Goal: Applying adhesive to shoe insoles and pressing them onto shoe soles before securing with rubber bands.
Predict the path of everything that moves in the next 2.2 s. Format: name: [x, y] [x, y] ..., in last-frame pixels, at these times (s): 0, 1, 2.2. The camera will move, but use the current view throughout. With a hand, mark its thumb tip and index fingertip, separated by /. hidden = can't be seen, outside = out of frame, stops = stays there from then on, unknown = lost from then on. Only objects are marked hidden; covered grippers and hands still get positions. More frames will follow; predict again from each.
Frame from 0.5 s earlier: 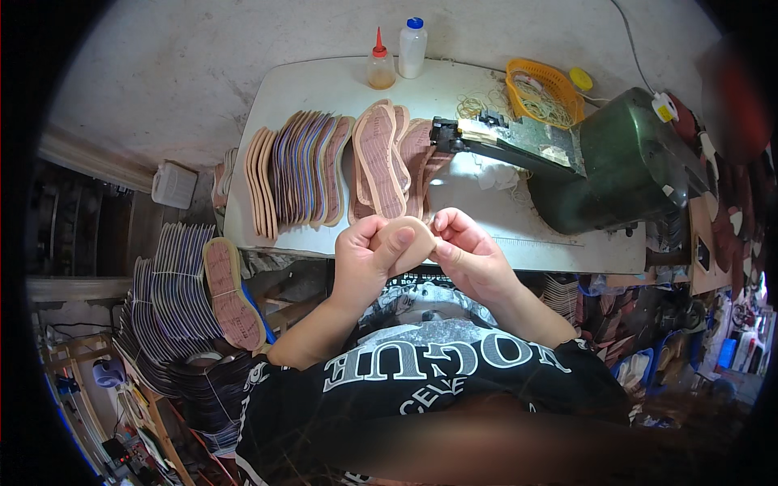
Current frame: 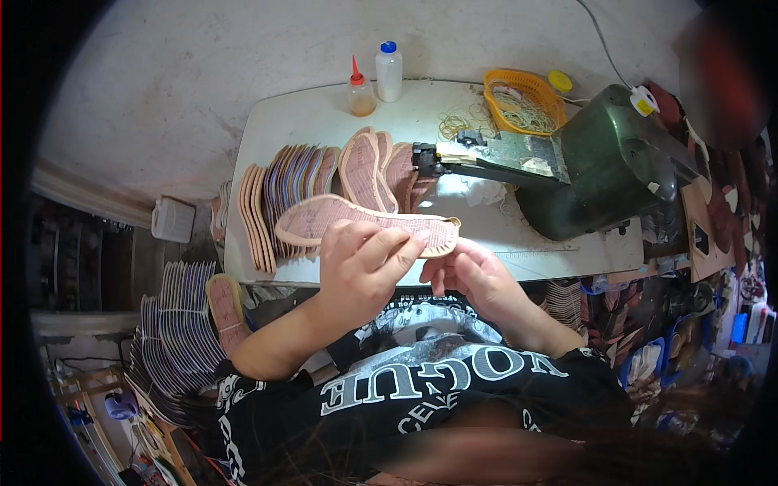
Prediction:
beige-edged pink insole: [365, 224] [425, 137] [362, 207]
left hand: [400, 262]/[419, 239] [440, 147]/[432, 144] [385, 225]/[378, 203]
right hand: [454, 250]/[429, 248] [446, 163]/[420, 175] [426, 249]/[435, 195]

